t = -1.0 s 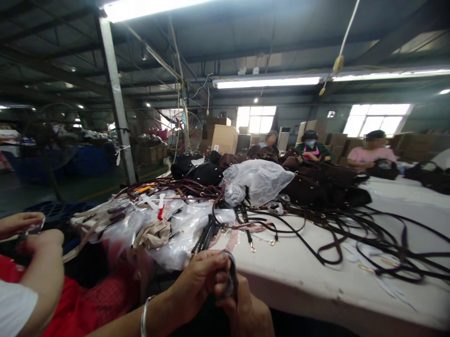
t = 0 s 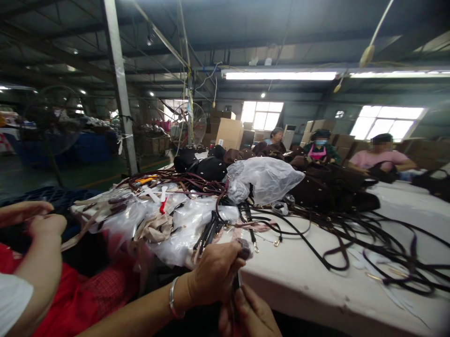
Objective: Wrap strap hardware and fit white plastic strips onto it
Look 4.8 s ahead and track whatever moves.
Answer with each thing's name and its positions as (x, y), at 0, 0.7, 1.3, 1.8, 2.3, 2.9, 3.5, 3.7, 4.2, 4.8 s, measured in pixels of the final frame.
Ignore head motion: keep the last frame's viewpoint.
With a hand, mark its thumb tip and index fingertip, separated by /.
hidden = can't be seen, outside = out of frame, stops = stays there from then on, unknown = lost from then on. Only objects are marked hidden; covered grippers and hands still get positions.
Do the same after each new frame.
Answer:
dark strap with metal clasps and clear wrap: (243, 252) (245, 278) (254, 282) (263, 286) (275, 293) (247, 253) (238, 259) (231, 266) (225, 272) (222, 252)
left hand: (242, 259)/(245, 263) (231, 277)/(245, 281) unknown
right hand: (239, 283)/(225, 301) (249, 293)/(250, 293) unknown

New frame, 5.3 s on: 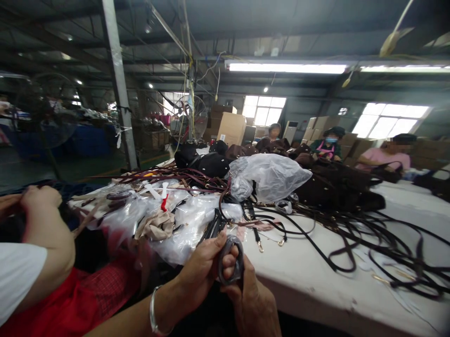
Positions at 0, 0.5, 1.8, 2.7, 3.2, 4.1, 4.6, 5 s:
dark strap with metal clasps and clear wrap: (233, 261) (240, 258) (269, 279) (259, 251) (253, 251) (250, 292) (246, 320) (257, 322)
left hand: (231, 233)/(238, 255) (245, 247)/(246, 255) (270, 256)/(275, 270) (259, 235)/(266, 247) (254, 262)/(256, 263) (244, 305)/(241, 297) (237, 336)/(229, 316) (255, 324)/outside
right hand: (229, 278)/(235, 249) (238, 276)/(240, 252) (264, 302)/(263, 266) (261, 291)/(246, 279) (245, 291)/(233, 276) (251, 322)/(251, 320) (257, 306)/(266, 332) (261, 302)/(269, 324)

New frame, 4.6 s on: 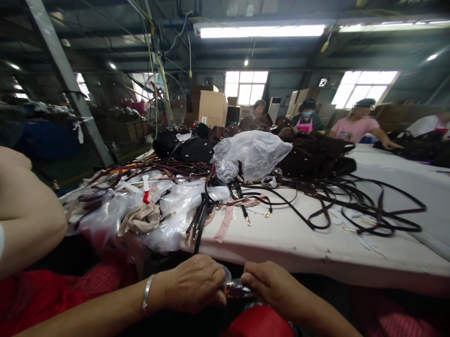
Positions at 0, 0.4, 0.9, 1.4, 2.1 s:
dark strap with metal clasps and clear wrap: (234, 287) (242, 289) (238, 270) (233, 267) (230, 256)
left hand: (227, 303)/(219, 288) (238, 291)/(228, 312) (228, 249)/(232, 282) (230, 238)/(236, 268) (226, 229)/(232, 253)
right hand: (243, 275)/(252, 293) (245, 270)/(253, 287) (245, 284)/(245, 253) (231, 291)/(243, 247) (227, 275)/(237, 246)

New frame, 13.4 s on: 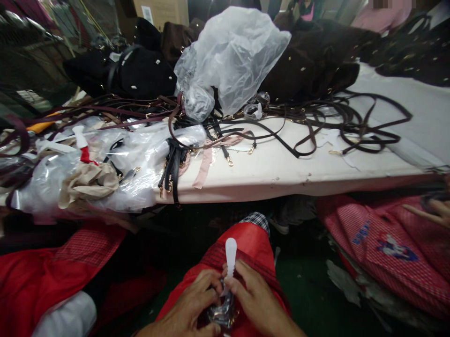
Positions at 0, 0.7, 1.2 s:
white plastic strip: (231, 257) (232, 266) (227, 278)
left hand: (221, 325)/(225, 314) (222, 326)/(228, 308) (227, 327)/(233, 301)
right hand: (228, 278)/(224, 277) (232, 266)/(228, 269) (234, 273)/(227, 279)

